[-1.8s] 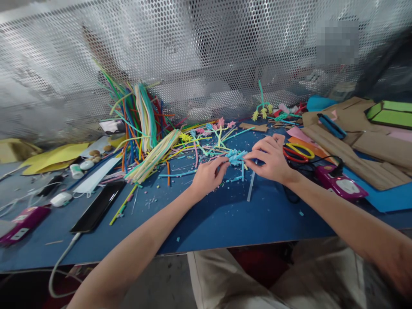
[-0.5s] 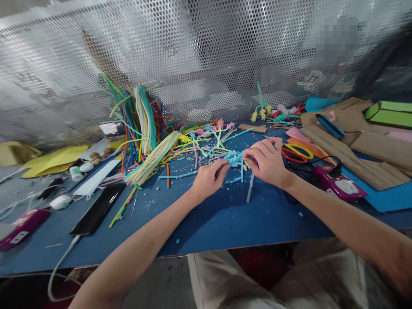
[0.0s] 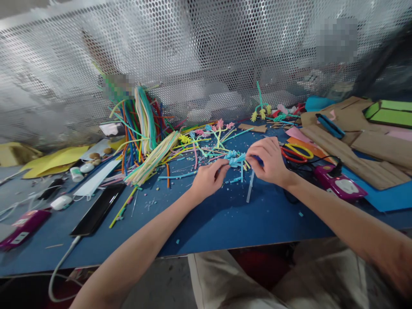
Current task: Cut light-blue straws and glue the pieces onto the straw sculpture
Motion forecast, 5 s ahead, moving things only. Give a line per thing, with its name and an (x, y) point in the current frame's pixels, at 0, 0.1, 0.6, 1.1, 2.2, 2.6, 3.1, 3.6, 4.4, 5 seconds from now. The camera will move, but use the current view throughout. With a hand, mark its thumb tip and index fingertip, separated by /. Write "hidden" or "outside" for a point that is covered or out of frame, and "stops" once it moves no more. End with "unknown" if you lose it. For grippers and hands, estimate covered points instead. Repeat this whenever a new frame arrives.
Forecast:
scissors with red and yellow handles: (290, 149) (290, 149) (283, 146) hidden (249, 151) (248, 153) (247, 154) (251, 154) (269, 135) (255, 146)
light-blue straw sculpture: (236, 158) (235, 156) (232, 155) (231, 155) (213, 144) (213, 147) (214, 148) (216, 146) (219, 149) (216, 147)
left hand: (227, 168)/(228, 166) (224, 166)/(226, 163) (221, 162)/(222, 158) (220, 161)/(223, 156) (206, 154)/(203, 150) (208, 156)/(204, 152) (209, 157)/(206, 153) (209, 157)/(206, 153) (212, 157)/(209, 153) (210, 155)/(206, 150)
right hand: (249, 157)/(247, 157) (261, 144)/(256, 142) (286, 154)/(289, 152) unknown

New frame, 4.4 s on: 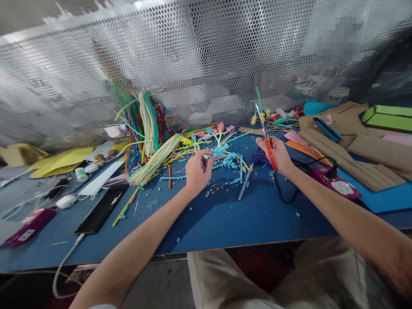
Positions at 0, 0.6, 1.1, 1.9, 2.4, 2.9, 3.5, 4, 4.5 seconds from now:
scissors with red and yellow handles: (267, 137) (253, 148) (249, 152) (249, 152) (249, 153) (251, 151) (248, 155) (247, 162) (247, 161)
light-blue straw sculpture: (220, 151) (217, 148) (217, 151) (217, 151) (218, 150) (218, 151) (214, 158) (211, 162) (211, 162)
left hand: (213, 158)/(209, 155) (211, 156)/(206, 151) (213, 157)/(208, 153) (213, 156)/(210, 152) (213, 156)/(210, 153) (213, 156)/(209, 152) (210, 161)/(213, 155) (219, 164)/(220, 162) (217, 161)/(218, 161)
right hand: (256, 143)/(265, 147) (247, 159)/(258, 155) (249, 160)/(257, 157) (251, 160)/(258, 158) (255, 160)/(261, 159) (254, 158)/(262, 160) (256, 159)/(255, 151) (255, 166)/(253, 160) (252, 166)/(253, 160)

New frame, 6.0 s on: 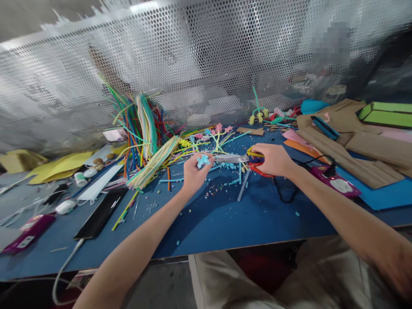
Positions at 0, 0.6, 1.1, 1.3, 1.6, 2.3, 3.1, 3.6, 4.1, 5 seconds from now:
scissors with red and yellow handles: (245, 159) (256, 142) (253, 145) (250, 148) (251, 147) (249, 149) (248, 149) (245, 156) (244, 157) (245, 159)
light-blue straw sculpture: (204, 160) (208, 157) (215, 155) (216, 156) (218, 154) (224, 156) (217, 150) (209, 141) (215, 144) (217, 145)
left hand: (212, 159)/(212, 162) (204, 158)/(207, 154) (211, 163)/(208, 156) (210, 161)/(209, 157) (211, 160)/(211, 159) (215, 160)/(217, 167) (211, 155)/(212, 157) (207, 152)/(210, 156) (211, 155)/(213, 156) (212, 156)/(214, 157)
right hand: (253, 163)/(253, 158) (255, 150)/(262, 147) (252, 154)/(258, 152) (249, 158)/(256, 155) (251, 157)/(257, 155) (250, 158)/(256, 155) (249, 158)/(253, 152) (251, 163)/(256, 160) (249, 164)/(255, 160) (251, 165)/(258, 165)

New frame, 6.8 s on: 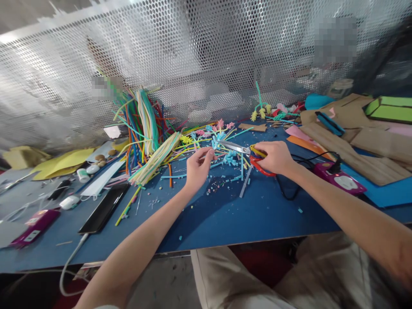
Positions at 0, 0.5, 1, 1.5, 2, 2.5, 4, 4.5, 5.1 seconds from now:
scissors with red and yellow handles: (248, 151) (251, 147) (255, 142) (249, 149) (249, 152) (246, 154) (244, 162) (252, 147) (250, 148)
right hand: (256, 158)/(262, 158) (254, 155)/(265, 156) (253, 151)/(263, 150) (253, 156)/(257, 150) (254, 159)/(258, 153) (250, 161)/(258, 157) (251, 162)/(254, 161) (257, 155)/(261, 149) (257, 154)/(261, 153)

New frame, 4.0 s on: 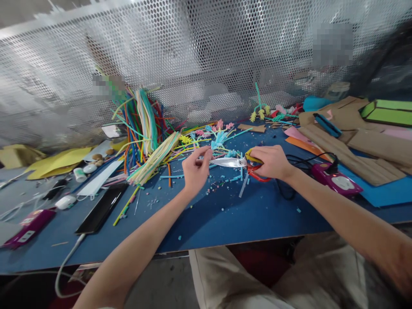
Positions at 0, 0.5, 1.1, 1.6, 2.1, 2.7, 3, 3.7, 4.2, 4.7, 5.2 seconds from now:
scissors with red and yellow handles: (243, 162) (252, 148) (249, 149) (251, 148) (252, 150) (275, 125) (281, 142) (285, 143) stops
light-blue straw sculpture: (219, 140) (217, 141) (218, 142) (217, 142) (218, 141) (231, 157) (235, 160) (233, 156) (234, 157) stops
left hand: (210, 152)/(211, 150) (208, 152)/(209, 151) (210, 153)/(211, 151) (209, 152)/(210, 150) (209, 152)/(210, 150) (219, 161)/(222, 159) (223, 166)/(226, 163) (222, 166)/(225, 164) (224, 167)/(228, 165) stops
right hand: (250, 162)/(253, 162) (257, 156)/(261, 150) (257, 154)/(260, 153) (258, 154)/(262, 155) (256, 156)/(265, 159) (274, 136)/(283, 130) (273, 145)/(275, 139) (248, 161)/(244, 158) (247, 162)/(245, 161) (254, 154)/(254, 155) (247, 165)/(247, 161)

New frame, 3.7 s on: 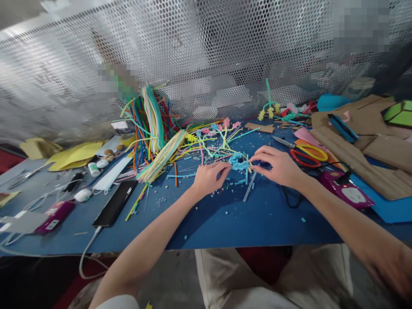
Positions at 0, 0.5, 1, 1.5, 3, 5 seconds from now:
right hand: (254, 167)/(251, 164) (253, 168)/(251, 166) (261, 160)/(261, 161) (253, 171)/(253, 167) (253, 168)/(254, 166) unknown

